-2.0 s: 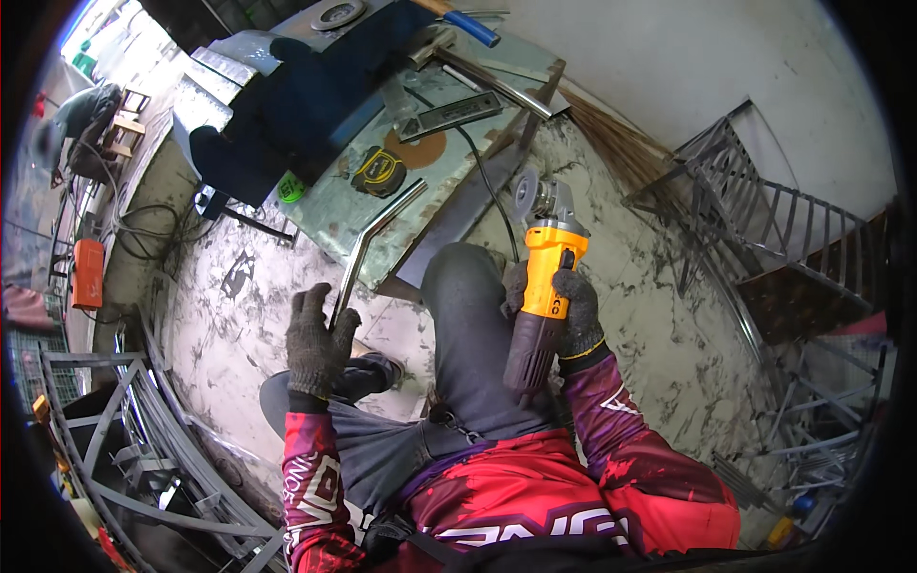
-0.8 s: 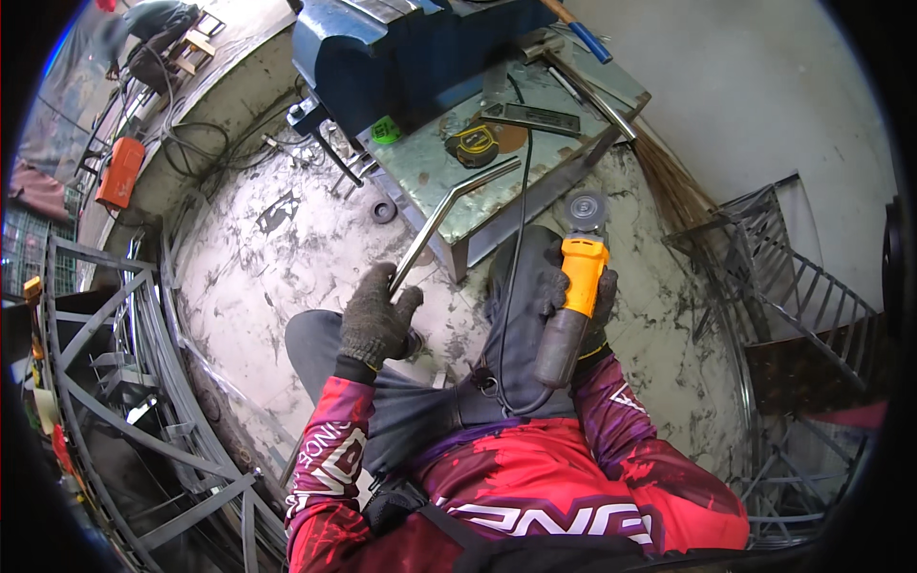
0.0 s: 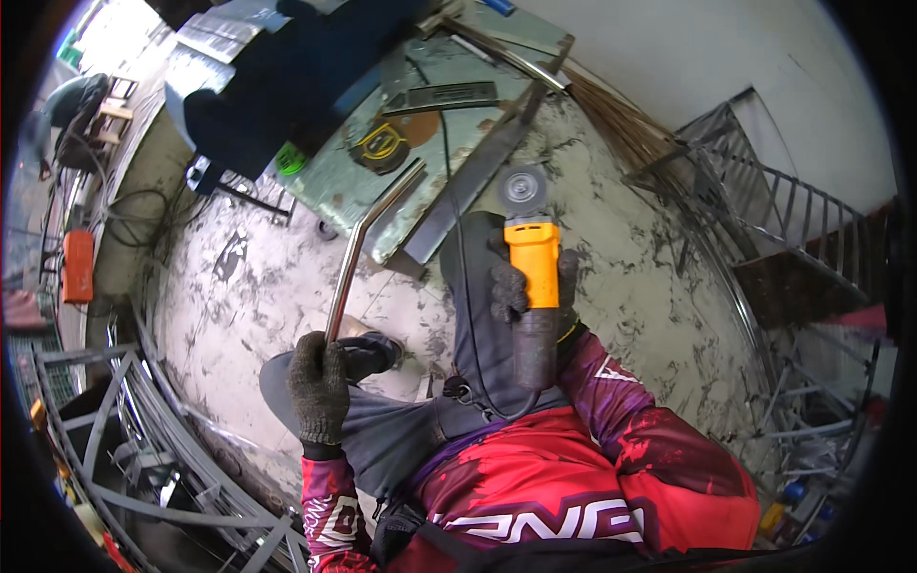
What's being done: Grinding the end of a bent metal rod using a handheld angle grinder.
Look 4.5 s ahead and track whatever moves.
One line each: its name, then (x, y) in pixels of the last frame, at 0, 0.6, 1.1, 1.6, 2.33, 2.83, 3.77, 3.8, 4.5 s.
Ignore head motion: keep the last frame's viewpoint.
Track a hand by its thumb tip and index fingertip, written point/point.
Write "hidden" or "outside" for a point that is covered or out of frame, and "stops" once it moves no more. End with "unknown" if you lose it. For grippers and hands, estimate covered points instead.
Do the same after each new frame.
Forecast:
orange angle grinder: (534, 269) (530, 270) (515, 277) stops
bent shiny metal rod: (337, 312) (333, 297) (331, 330) stops
small gray grinding disc: (523, 188) (514, 189) (486, 197) (481, 197) (483, 196) (482, 196) (479, 196) (479, 197) hidden
left hand: (330, 349)/(325, 342) (330, 319)/(320, 308) (447, 359)/(443, 334) (438, 358)/(432, 337) (442, 363)/(437, 344) (450, 371)/(446, 349) (452, 363)/(448, 342) (449, 354)/(446, 334) (507, 164)/(505, 128)
right hand: (576, 250)/(494, 238) (568, 251)/(492, 241) (546, 257)/(493, 255) (541, 255)/(489, 257) (540, 252)/(492, 258) (540, 252)/(489, 253) (539, 252)/(487, 256) stops

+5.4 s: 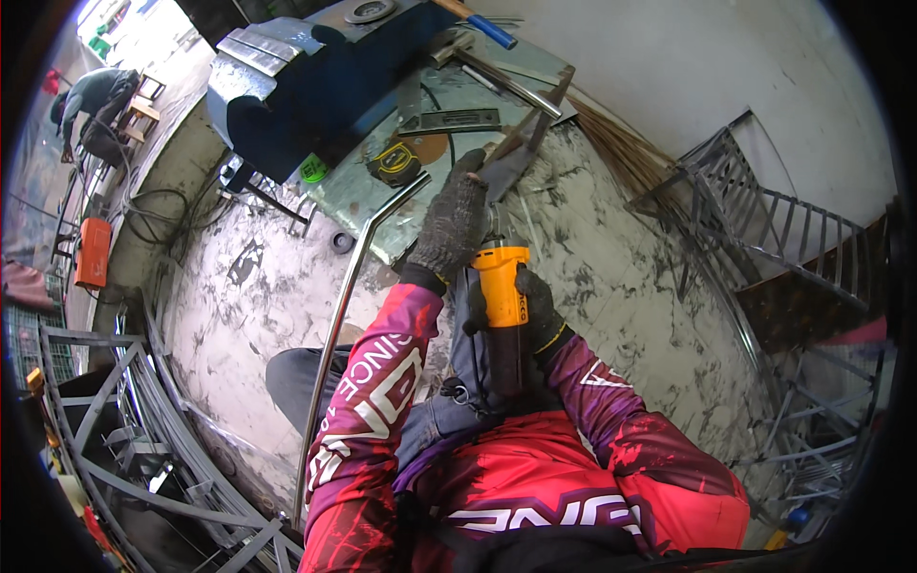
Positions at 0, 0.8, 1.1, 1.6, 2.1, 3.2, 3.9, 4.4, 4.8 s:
orange angle grinder: (503, 289) (520, 369) (542, 418) (555, 413) (551, 392) (559, 356) (563, 356) (557, 354) (553, 356)
small gray grinding disc: hidden hidden hidden hidden hidden (571, 295) (571, 300) (563, 309) (548, 296)
left hand: (477, 188)/(476, 157) (497, 368)/(494, 273) (522, 414)/(539, 362) (585, 399)/(571, 351) (562, 383)/(547, 276) (543, 353)/(558, 291) (549, 361)/(570, 303) (542, 341)/(558, 284) (537, 332)/(533, 297)
right hand: (525, 273)/(481, 275) (558, 288)/(511, 273) (582, 360)/(550, 325) (590, 345)/(607, 305) (549, 318)/(556, 276) (529, 306)/(544, 269) (525, 317)/(536, 271) (524, 302)/(542, 262) (528, 300)/(559, 260)

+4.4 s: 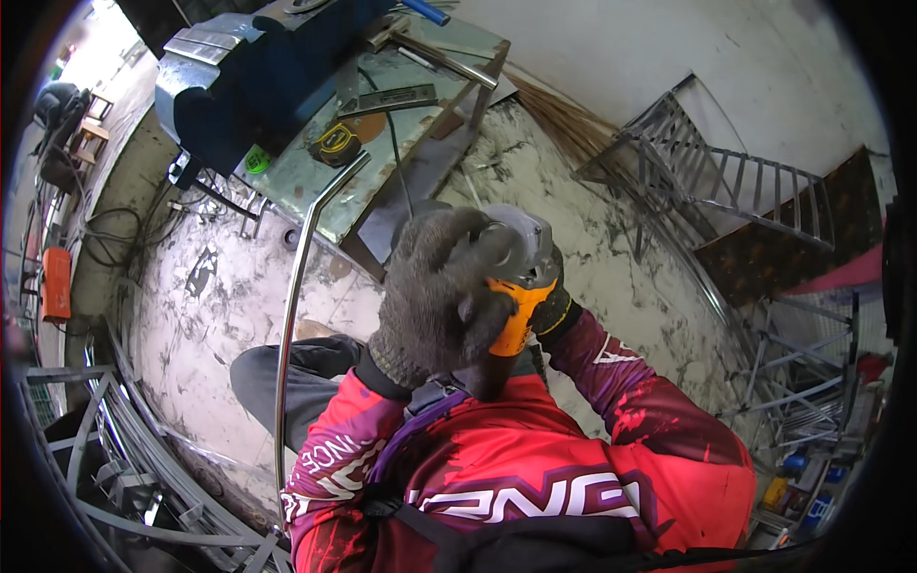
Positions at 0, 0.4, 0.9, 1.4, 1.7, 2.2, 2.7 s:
small gray grinding disc: (504, 233) (497, 248) (469, 249) (442, 262) (319, 303) (189, 293) hidden
left hand: (495, 293)/(504, 230) (490, 285)/(481, 249) (464, 248)/(460, 253) (432, 242)/(444, 250) (318, 277)/(331, 287) (331, 268)/(330, 266) (467, 244)/(464, 225)
right hand: (477, 269)/(491, 228) (479, 263)/(506, 220) (474, 278)/(489, 231) (467, 274)/(479, 225) (547, 227)/(484, 250) (540, 238)/(473, 247) (474, 256)/(488, 219)

